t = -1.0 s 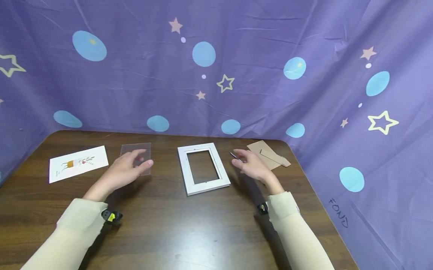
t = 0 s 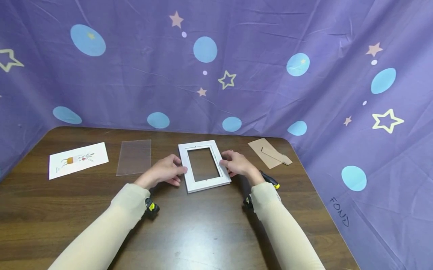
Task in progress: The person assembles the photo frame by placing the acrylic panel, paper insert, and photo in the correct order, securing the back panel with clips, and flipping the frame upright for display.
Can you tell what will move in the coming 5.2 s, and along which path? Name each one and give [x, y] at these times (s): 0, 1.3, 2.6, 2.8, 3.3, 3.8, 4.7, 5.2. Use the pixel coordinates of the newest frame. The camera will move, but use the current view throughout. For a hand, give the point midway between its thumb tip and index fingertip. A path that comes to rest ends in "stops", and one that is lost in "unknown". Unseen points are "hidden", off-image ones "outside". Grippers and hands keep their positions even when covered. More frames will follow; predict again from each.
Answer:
white photo frame: [204, 165] [202, 166] [199, 171] stops
left hand: [179, 167] [179, 165] [175, 171] [175, 171] [171, 168] [148, 154] [133, 149] [122, 151]
right hand: [215, 159] [214, 165] [211, 170] stops

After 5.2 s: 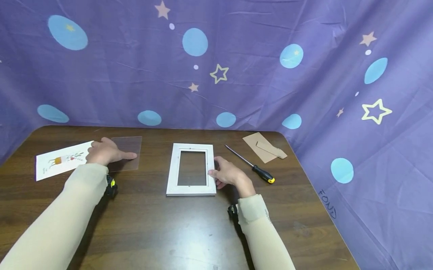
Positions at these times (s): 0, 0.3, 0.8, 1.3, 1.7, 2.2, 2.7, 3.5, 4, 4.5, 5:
clear acrylic panel: [124, 153] [127, 154] [126, 154] [128, 152] [132, 149] [159, 148] [178, 157] [191, 166] stops
left hand: [113, 150] [109, 150] [110, 154] [114, 147] [120, 142] [146, 143] [166, 152] [177, 159] stops

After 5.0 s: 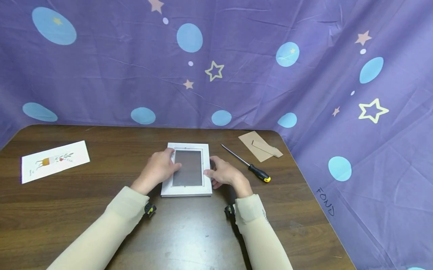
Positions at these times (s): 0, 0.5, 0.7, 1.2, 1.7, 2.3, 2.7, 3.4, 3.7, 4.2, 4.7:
photo print with flower illustration: [55, 160] [55, 160] [55, 160] [55, 160] [55, 160] [55, 160] [55, 160] [55, 160] [55, 160] [63, 162] [65, 162]
left hand: [172, 157] [173, 158] [173, 158] [173, 160] [174, 161] [174, 160] [155, 152] [62, 160] [55, 165] [57, 167] [58, 170]

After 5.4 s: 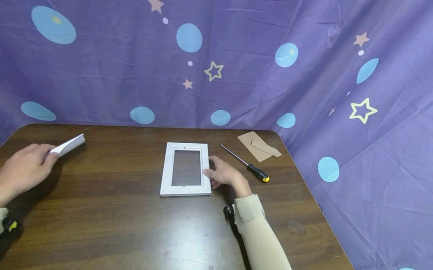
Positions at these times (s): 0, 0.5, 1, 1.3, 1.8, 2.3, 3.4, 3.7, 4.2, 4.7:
photo print with flower illustration: [60, 150] [55, 149] [65, 143] [95, 143] [137, 150] [162, 156] [181, 165] [182, 166] [185, 167] [186, 167]
left hand: [49, 152] [35, 143] [41, 142] [79, 146] [124, 153] [149, 159] [167, 157] [169, 156] [173, 160] [175, 161]

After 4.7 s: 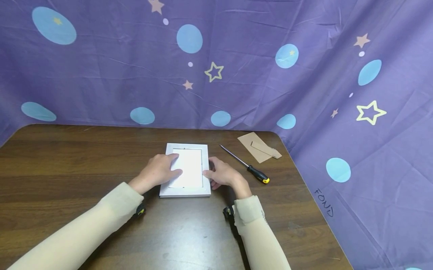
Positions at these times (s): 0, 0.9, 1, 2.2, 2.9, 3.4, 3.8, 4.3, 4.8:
left hand: [174, 162] [173, 160] [171, 159] [159, 181] [158, 186] stops
right hand: [200, 166] [200, 166] [200, 166] [200, 166] [200, 166] [224, 148] [253, 139] [257, 146] [261, 151]

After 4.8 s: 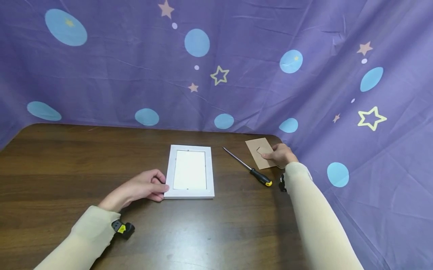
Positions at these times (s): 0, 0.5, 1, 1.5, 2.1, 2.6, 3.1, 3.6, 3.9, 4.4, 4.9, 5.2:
brown back panel with stand: [262, 153] [266, 152] [247, 138] [211, 152] [192, 163] [189, 166] stops
right hand: [263, 152] [270, 148] [251, 137] [216, 150] [199, 161] [195, 164] stops

